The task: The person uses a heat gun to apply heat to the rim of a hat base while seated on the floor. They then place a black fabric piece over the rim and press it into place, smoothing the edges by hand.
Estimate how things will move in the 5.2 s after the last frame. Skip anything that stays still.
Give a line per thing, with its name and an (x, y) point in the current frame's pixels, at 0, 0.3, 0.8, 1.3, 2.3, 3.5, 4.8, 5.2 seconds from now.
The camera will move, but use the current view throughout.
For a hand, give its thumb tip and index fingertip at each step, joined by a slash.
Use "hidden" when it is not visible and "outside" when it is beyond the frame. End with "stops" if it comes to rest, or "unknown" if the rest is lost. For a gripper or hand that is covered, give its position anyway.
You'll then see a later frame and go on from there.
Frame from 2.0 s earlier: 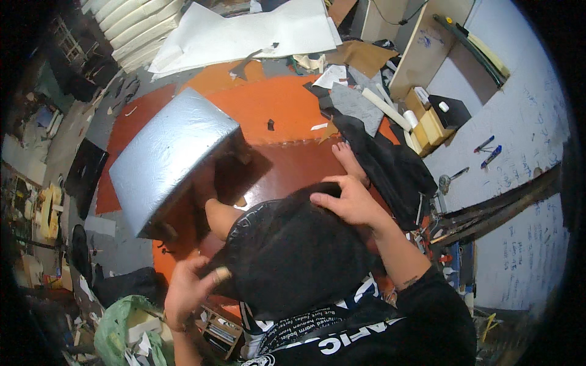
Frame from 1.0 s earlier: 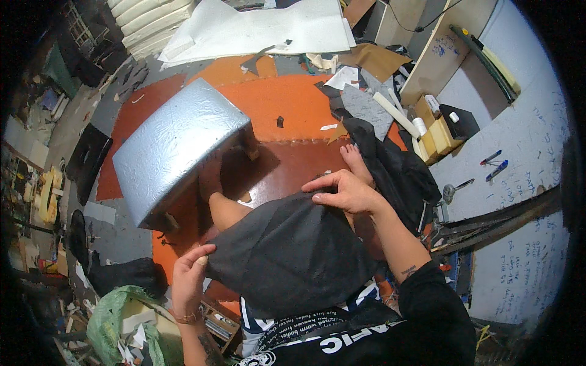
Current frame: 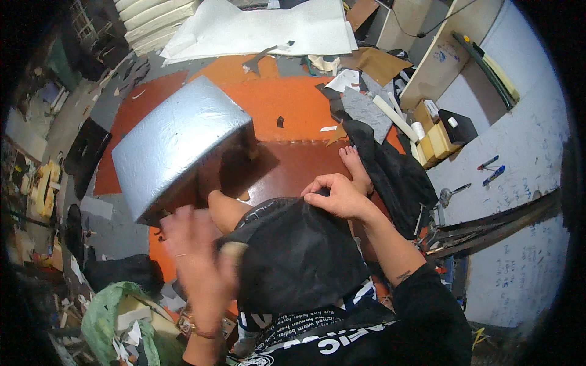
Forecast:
black fabric piece: (295, 256) (294, 250) (298, 250) (299, 251) (293, 253) (293, 237) (292, 254) (294, 236)
left hand: (234, 248)/(205, 217) (304, 245)/(281, 210) (306, 248)/(280, 210) (308, 247)/(275, 207) (322, 243)/(287, 207) (226, 275)/(231, 271) (239, 301)/(240, 302) (208, 272)/(222, 276)
right hand: (306, 198)/(310, 198) (325, 184)/(326, 180) (352, 297)/(356, 300) (347, 295)/(349, 294) (361, 228)/(350, 205) (370, 286)/(373, 280) (360, 255)/(355, 256) (391, 239)/(388, 244)

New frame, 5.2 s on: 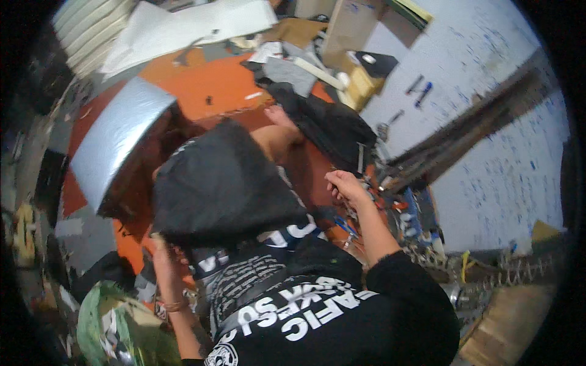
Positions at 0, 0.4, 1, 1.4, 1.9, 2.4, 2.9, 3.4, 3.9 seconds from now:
black fabric piece: (224, 188) (225, 192) (216, 188) (200, 174) (213, 184) (213, 184) (217, 184) (220, 181) (215, 183)
left hand: (155, 236)/(169, 241) (163, 229)/(167, 231) (168, 244)/(175, 258) (153, 238)/(159, 232) (180, 252)/(186, 248) (172, 250)/(182, 248) (177, 250)/(185, 256) (206, 231)/(150, 198) (246, 233)/(246, 202)
right hand: (328, 176)/(328, 182) (338, 200)/(334, 205) (275, 182)/(273, 184) (277, 149)/(268, 146) (278, 179)/(277, 176) (276, 166)/(283, 174) (273, 176)/(279, 182) (273, 179)/(277, 185) (316, 200)/(319, 206)

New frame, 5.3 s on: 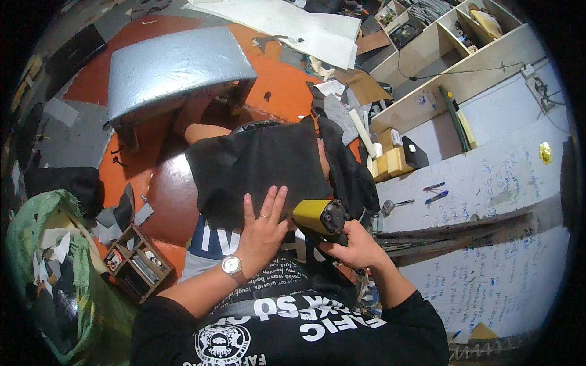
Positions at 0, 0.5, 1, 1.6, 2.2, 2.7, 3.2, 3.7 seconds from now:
black fabric piece: (256, 174) (255, 172) (252, 168) (261, 162) (263, 171) (265, 171) (273, 158) (267, 172)
round black-rimmed base: (256, 171) (252, 170) (251, 166) (263, 161) (275, 172) stops
yellow pneumatic staple gun: (320, 220) (362, 213) hidden hidden hidden hidden hidden hidden
left hand: (281, 228)/(282, 223) (276, 223)/(295, 205) (207, 210)/(230, 196) (219, 162)/(215, 151) (206, 208)/(203, 221) (217, 218)/(209, 220) (223, 179)/(228, 182) (216, 207)/(215, 216)
right hand: (320, 247)/(315, 232) (353, 238)/(350, 222) (327, 235)/(329, 232) (303, 172)/(307, 163) (295, 213)/(296, 223) (298, 214)/(298, 220) (308, 187)/(303, 187) (298, 211)/(295, 217)

